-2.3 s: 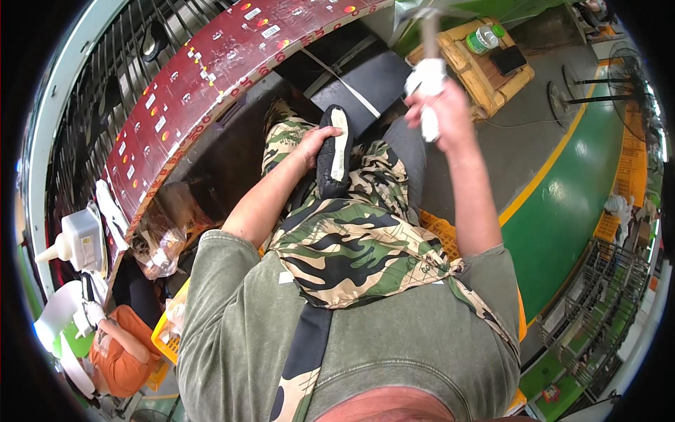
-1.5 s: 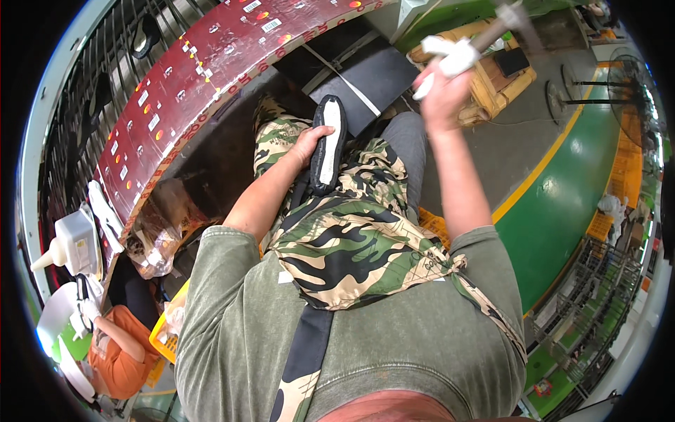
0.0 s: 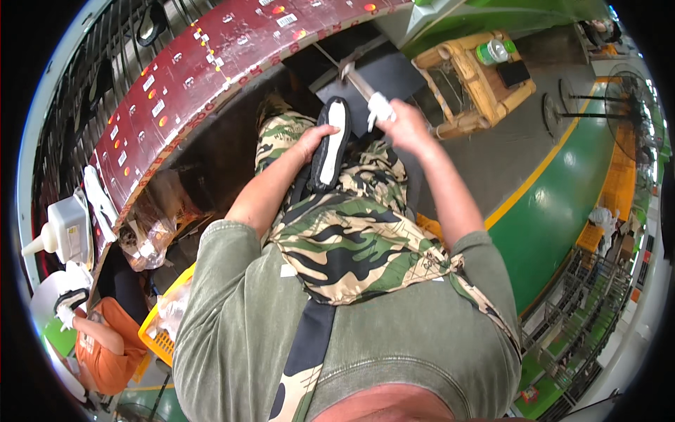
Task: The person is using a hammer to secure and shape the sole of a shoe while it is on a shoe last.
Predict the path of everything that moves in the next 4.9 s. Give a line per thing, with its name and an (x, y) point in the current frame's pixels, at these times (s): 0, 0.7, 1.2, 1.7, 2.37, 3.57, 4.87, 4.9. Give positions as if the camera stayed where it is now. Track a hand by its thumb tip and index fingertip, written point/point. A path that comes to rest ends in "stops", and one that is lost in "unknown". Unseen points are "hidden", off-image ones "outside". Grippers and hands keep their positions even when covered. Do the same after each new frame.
hammer with white-wrapped handle: (366, 92) (437, 37) (384, 71) (375, 101) (374, 74) (396, 106) (368, 116) (370, 116)
black shoe on last: (330, 145) (330, 144) (331, 142) (334, 142) (333, 143) (300, 108) (306, 108) (308, 107)
left hand: (334, 129)/(337, 136) (337, 126)/(340, 134) (339, 125)/(340, 131) (342, 125)/(343, 130) (339, 126)/(342, 131) (286, 118)/(285, 115) (281, 119)/(288, 114) (276, 119)/(287, 114)
right hand: (376, 121)/(384, 117) (426, 63)/(431, 63) (393, 101)/(399, 102) (378, 126)/(380, 125) (384, 103)/(387, 104) (393, 135)/(395, 135) (374, 148)/(384, 143) (374, 148)/(384, 143)

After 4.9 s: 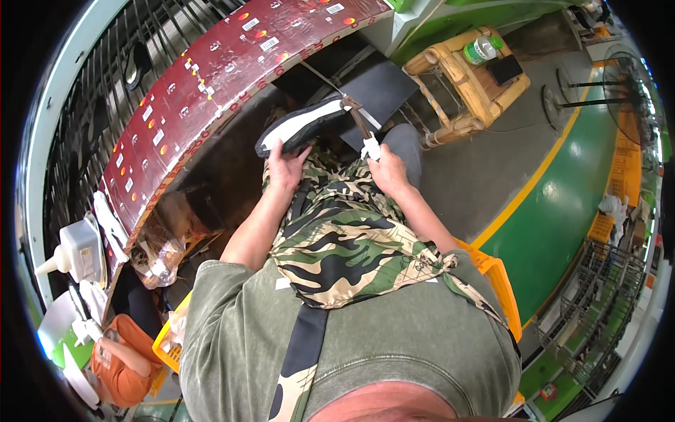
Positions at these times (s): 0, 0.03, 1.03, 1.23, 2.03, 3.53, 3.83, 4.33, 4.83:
hammer with white-wrapped handle: (363, 129) (364, 129) (418, 110) (336, 137) (447, 69) (364, 117) (456, 106) (368, 118) (426, 114)
black shoe on last: (302, 126) (303, 125) (330, 141) (331, 141) (335, 142) (330, 136) (327, 135) (334, 136) (336, 121)
left hand: (278, 138)/(285, 133) (273, 139)/(284, 132) (326, 169)/(329, 172) (328, 168)/(330, 170) (335, 171)/(330, 170) (329, 169)/(327, 168) (329, 165)/(327, 166) (335, 163)/(333, 164) (341, 145)/(338, 147)
right hand: (371, 160)/(381, 154) (371, 160)/(381, 154) (393, 136)/(398, 133) (354, 164)/(363, 156) (405, 112)/(410, 97) (368, 152)/(373, 147) (401, 126)/(403, 114) (371, 151)/(375, 151) (403, 140)/(402, 139)

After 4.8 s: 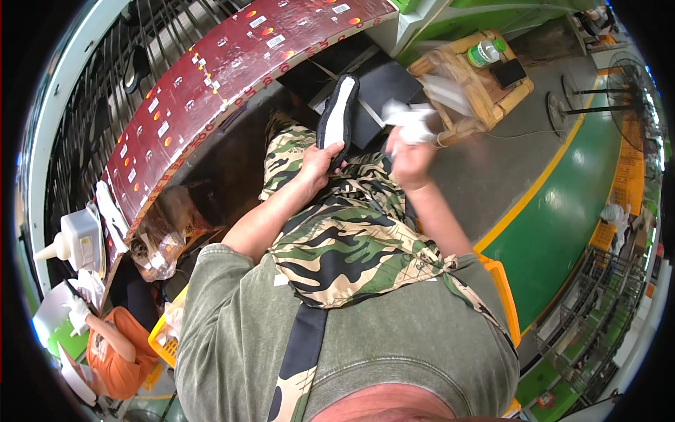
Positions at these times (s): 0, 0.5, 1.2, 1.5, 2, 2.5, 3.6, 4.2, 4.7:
hammer with white-wrapped handle: (424, 111) (550, 157) (401, 123) (384, 131) (402, 125) stops
black shoe on last: (337, 119) (345, 121) (345, 121) (349, 122) (351, 117) (334, 128) (167, 46) (165, 34) (161, 37)
left hand: (341, 144)/(339, 145) (345, 145)/(342, 146) (346, 145)/(341, 146) (349, 148)/(345, 148) (347, 144)/(343, 145) (331, 153)/(328, 155) (176, 41)/(183, 50) (171, 33)/(179, 46) (171, 39)/(160, 53)
right hand: (401, 137)/(400, 136) (490, 146)/(477, 120) (395, 153)/(395, 152) (380, 160)/(383, 162) (401, 160)/(397, 159) (390, 158)/(389, 161) (395, 152)/(395, 157) (394, 148)/(394, 155) (389, 147)/(387, 153)

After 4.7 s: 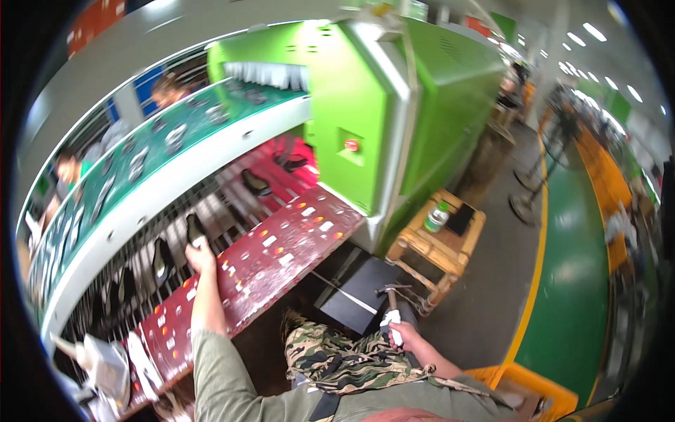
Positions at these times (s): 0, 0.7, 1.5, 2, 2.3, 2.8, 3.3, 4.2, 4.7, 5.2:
left hand: (201, 237)/(190, 245) (232, 251)/(225, 246) stops

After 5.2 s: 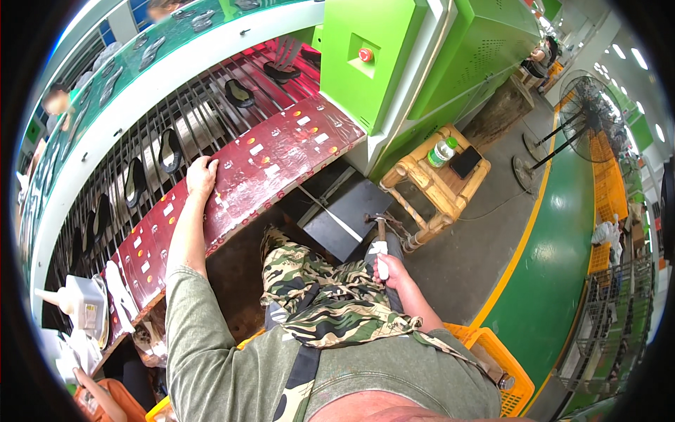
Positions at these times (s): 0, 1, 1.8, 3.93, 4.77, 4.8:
black shoe on last: (239, 93) (239, 93) (239, 93) (232, 103) (308, 196) (305, 205)
left hand: (216, 160)/(210, 159) (216, 161)/(209, 158) (216, 161)/(210, 158) (228, 106)/(231, 107) (244, 213)/(255, 214) (247, 223)/(258, 222)
right hand: (379, 253)/(376, 260) (378, 253)/(376, 260) (378, 253)/(376, 260) (374, 257)/(372, 263) (360, 247)/(358, 248) (358, 248)/(356, 248)

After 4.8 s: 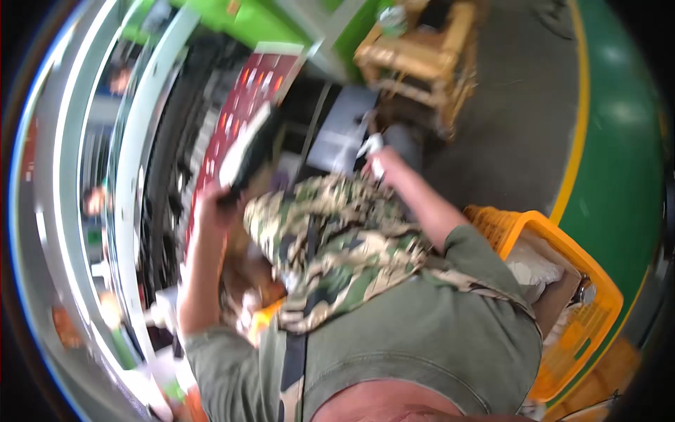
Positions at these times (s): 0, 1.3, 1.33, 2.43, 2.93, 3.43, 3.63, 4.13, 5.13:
hammer with white-wrapped handle: (373, 137) (370, 143) (370, 143) (299, 115) (290, 91) (294, 96) (304, 104) (301, 105) (334, 138)
black shoe on last: (250, 151) (292, 148) (292, 149) (283, 141) (286, 138) (288, 137) (287, 136) (285, 137) (326, 187)
left hand: (222, 187)/(237, 182) (274, 151)/(269, 143) (274, 151)/(270, 142) (300, 126)/(293, 119) (303, 122)/(296, 114) (306, 120)/(299, 111) (306, 119)/(299, 111) (305, 123)/(296, 112) (337, 175)/(345, 176)
right hand: (365, 158)/(366, 159) (370, 164)/(375, 164) (370, 166)/(374, 164) (322, 135)/(319, 122) (308, 130)/(301, 111) (314, 125)/(312, 113) (326, 126)/(323, 114) (317, 135)/(316, 121) (346, 158)/(349, 152)

